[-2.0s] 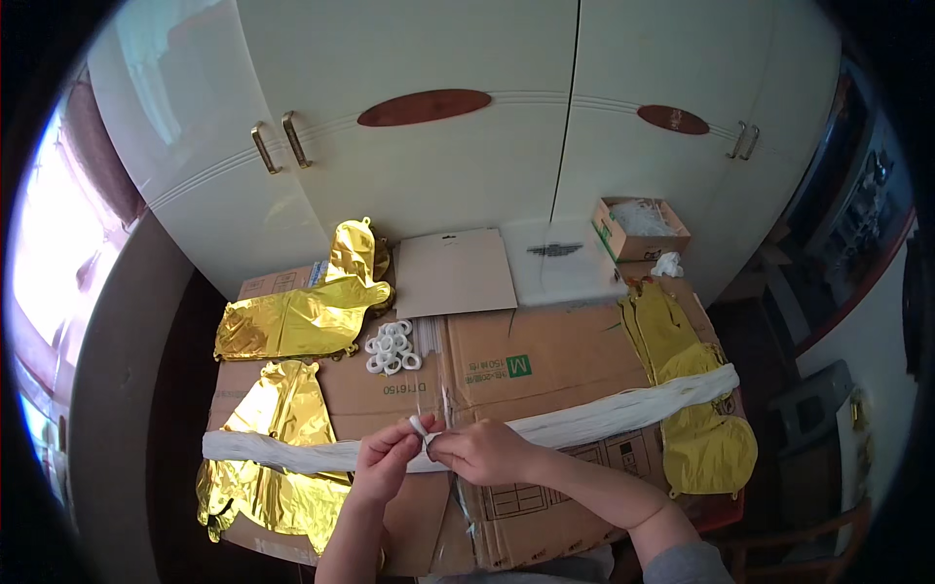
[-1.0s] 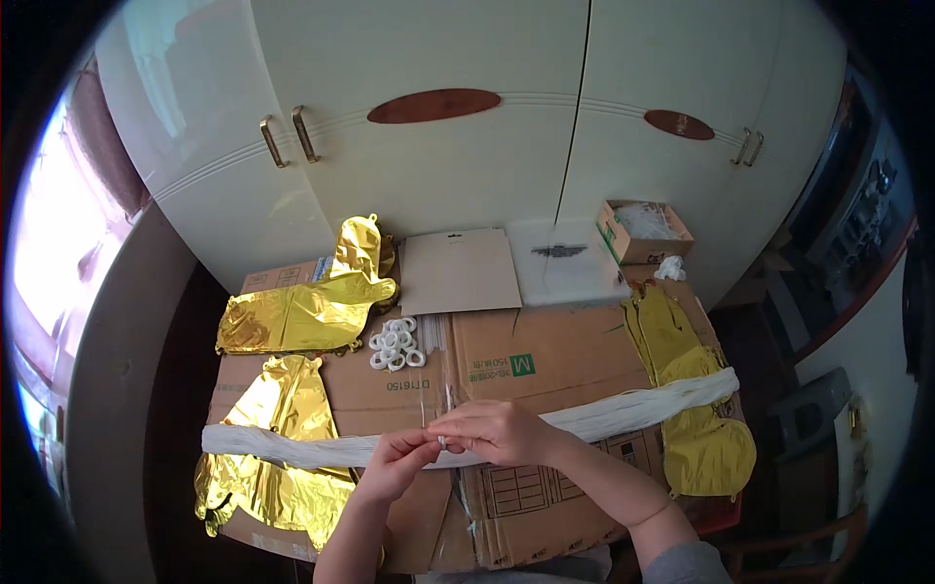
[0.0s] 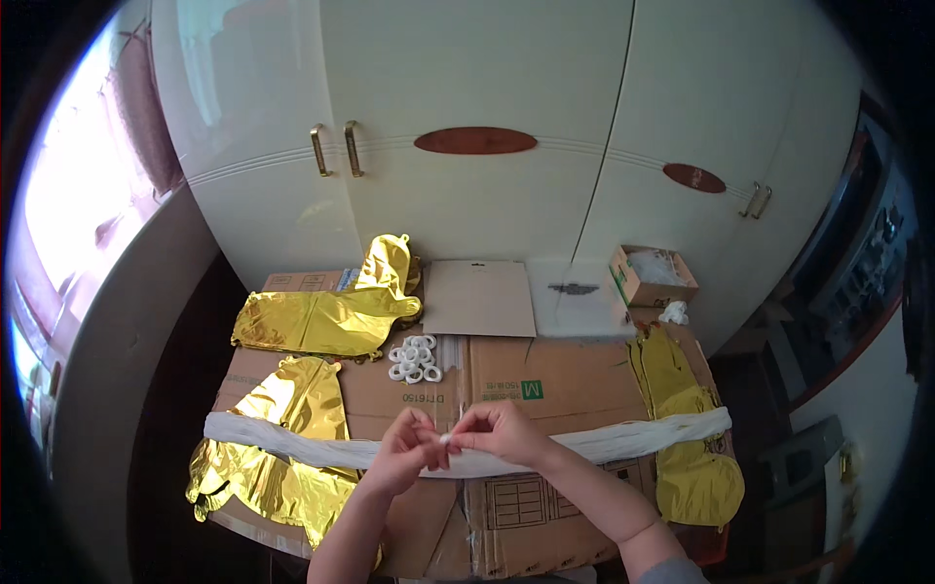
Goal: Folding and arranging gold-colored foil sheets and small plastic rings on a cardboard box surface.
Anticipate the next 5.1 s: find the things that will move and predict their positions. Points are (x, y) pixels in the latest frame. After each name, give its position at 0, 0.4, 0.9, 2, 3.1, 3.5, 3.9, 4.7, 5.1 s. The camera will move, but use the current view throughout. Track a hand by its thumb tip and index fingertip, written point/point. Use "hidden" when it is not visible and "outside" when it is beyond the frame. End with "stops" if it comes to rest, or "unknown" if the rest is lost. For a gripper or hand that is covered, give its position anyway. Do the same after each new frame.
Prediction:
white string coil: (446, 438) (432, 360) (424, 361) hidden hidden hidden hidden hidden hidden
white string coil: hidden hidden hidden hidden hidden (494, 434) (523, 410) (463, 446) (476, 426)
left hand: (439, 444)/(427, 429) (403, 411)/(395, 405) (406, 413)/(399, 408) (463, 460)/(471, 449) (470, 455)/(470, 444) (469, 455)/(468, 433) (473, 457)/(467, 420) (452, 453)/(461, 454) (388, 415)/(403, 394)
right hand: (453, 441)/(453, 439) (428, 362)/(434, 358) (425, 360)/(429, 360) (509, 432)/(509, 430) (500, 444)/(506, 441) (513, 436)/(509, 451) (606, 357)/(600, 369) (482, 442)/(467, 457) (501, 437)/(496, 445)

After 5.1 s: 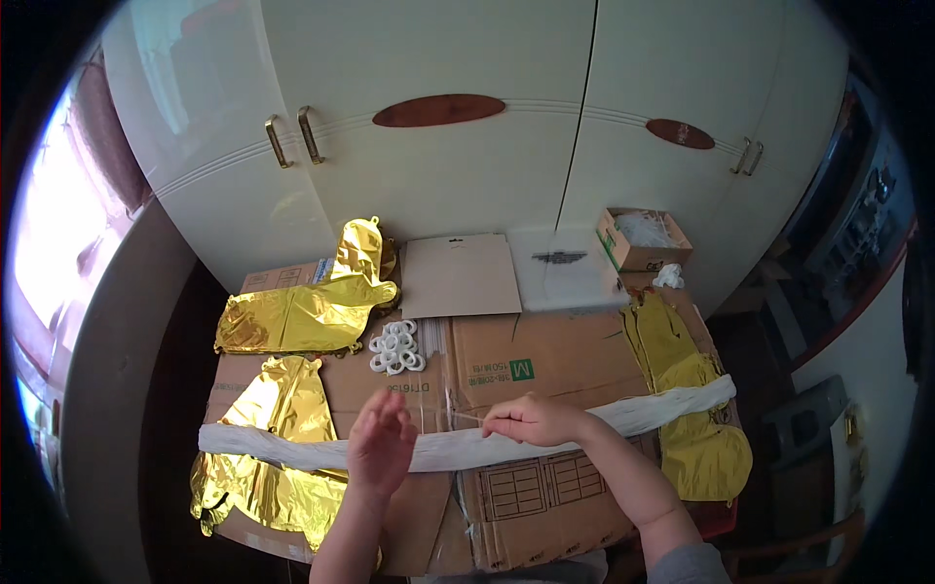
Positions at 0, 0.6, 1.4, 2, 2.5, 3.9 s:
white string coil: (462, 416) (418, 406) (427, 419) (455, 462) (426, 434) (445, 456)
left hand: (367, 414)/(382, 389) (419, 416)/(430, 425) (427, 446)/(444, 431) (447, 471)/(459, 460) (424, 449)/(440, 441) (437, 459)/(454, 459)
right hand: (490, 426)/(486, 434) (470, 445)/(470, 443) (469, 452)/(468, 449) (473, 449)/(471, 451) (465, 450)/(465, 447) (471, 439)/(471, 440)

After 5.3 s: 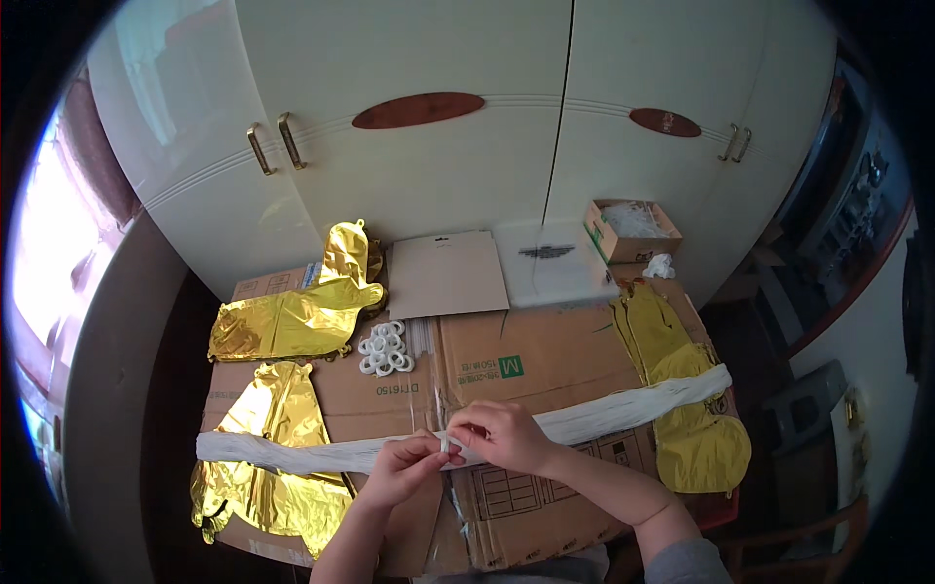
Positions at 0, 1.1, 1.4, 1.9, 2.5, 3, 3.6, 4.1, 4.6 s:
white string coil: (444, 441) (433, 439) (439, 431) (442, 433) (461, 464) (455, 464) (425, 413) (398, 349) (389, 348)
left hand: (442, 458)/(456, 450) (428, 452)/(440, 441) (434, 448)/(446, 424) (440, 453)/(449, 427) (456, 478)/(469, 466) (449, 473)/(441, 463) (417, 422)/(403, 410) (384, 407)/(375, 402) (387, 406)/(380, 403)
right hand: (458, 431)/(458, 428) (449, 439)/(448, 431) (448, 432)/(441, 431) (463, 437)/(452, 432) (469, 464)/(460, 454) (463, 466)/(466, 455) (431, 405)/(428, 404) (400, 348)/(401, 345) (393, 349)/(391, 343)

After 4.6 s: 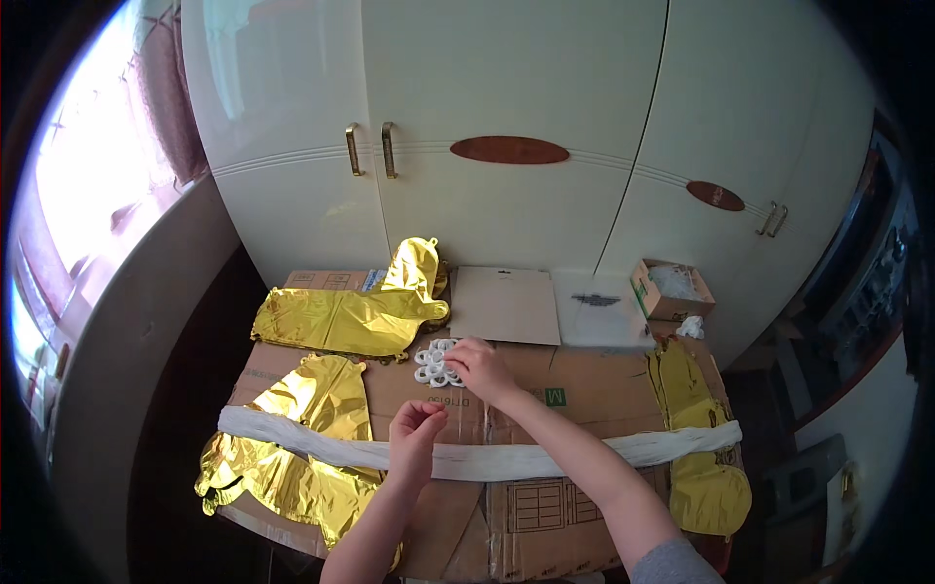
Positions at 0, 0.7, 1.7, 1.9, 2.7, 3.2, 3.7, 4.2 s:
white string coil: hidden hidden hidden (501, 448) (567, 386) (487, 434) (484, 431) (503, 431)
left hand: (441, 414)/(434, 409) (449, 418)/(446, 415) (489, 456)/(487, 450) (487, 455)/(485, 449) (482, 448)/(464, 402) (496, 462)/(499, 445) (407, 405)/(412, 405) (448, 437)/(448, 455)
right hand: (450, 363)/(448, 357) (475, 401)/(474, 396) (505, 450)/(507, 444) (509, 456)/(508, 452) (684, 346)/(679, 344) (512, 442)/(500, 450) (513, 443)/(503, 453) (552, 415)/(545, 423)

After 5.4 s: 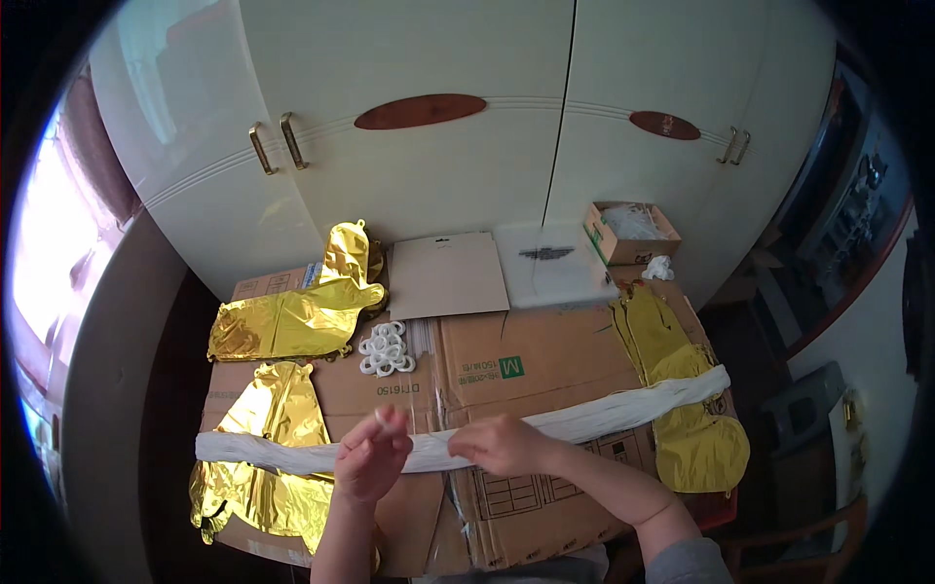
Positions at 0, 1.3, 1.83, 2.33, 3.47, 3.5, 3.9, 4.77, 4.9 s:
white string coil: (383, 419) (436, 439) (433, 448) (434, 433) (442, 463) (437, 457) (445, 454) (457, 451) (461, 459)
left hand: (371, 415)/(390, 436) (426, 443)/(432, 436) (425, 458)/(441, 455) (426, 446)/(440, 441) (429, 461)/(445, 462) (430, 462)/(446, 464) (437, 465)/(453, 459) (451, 460)/(467, 449) (454, 468)/(470, 463)
right hand: (458, 454)/(454, 453) (458, 462)/(460, 461) (457, 451)/(455, 452) (453, 461)/(452, 458) (456, 452)/(451, 449) (454, 454)/(450, 451) (454, 449)/(449, 445) (471, 441)/(449, 430) (474, 457)/(450, 443)

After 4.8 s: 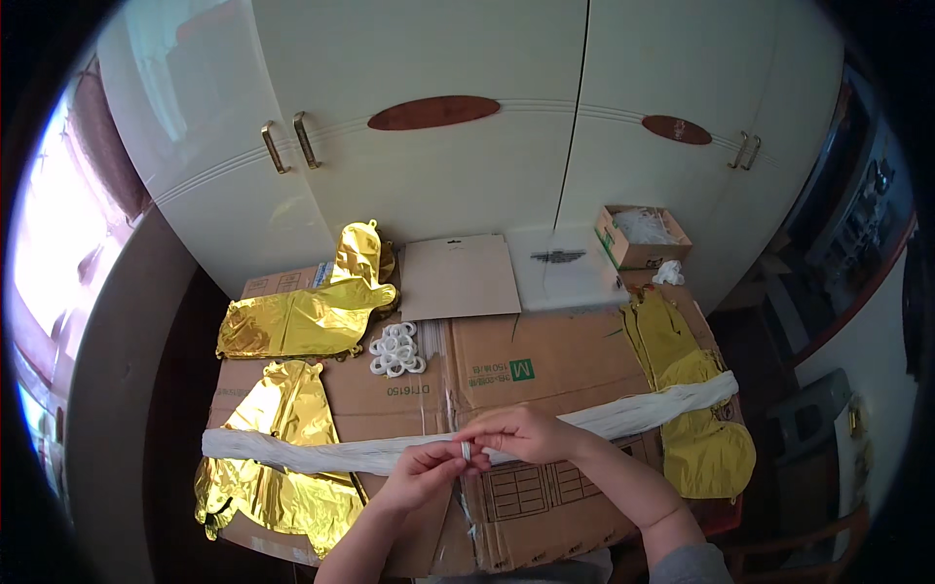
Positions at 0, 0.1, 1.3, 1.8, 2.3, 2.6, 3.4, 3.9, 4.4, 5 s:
white string coil: (466, 453) (470, 460) (406, 354) (394, 335) (387, 342) hidden hidden hidden hidden hidden
left hand: (459, 462)/(476, 451) (463, 470)/(478, 465) (391, 405)/(383, 401) (398, 406)/(391, 404) (401, 409)/(392, 406) (402, 407)/(396, 405) (463, 457)/(468, 443) stops
right hand: (480, 443)/(459, 431) (483, 459)/(459, 445) (409, 357)/(409, 358) (399, 342)/(403, 334) (389, 350)/(392, 346) (392, 347)/(394, 341) (486, 429)/(489, 424) (485, 430)/(492, 425) (485, 429)/(488, 425) (494, 431)/(494, 428)

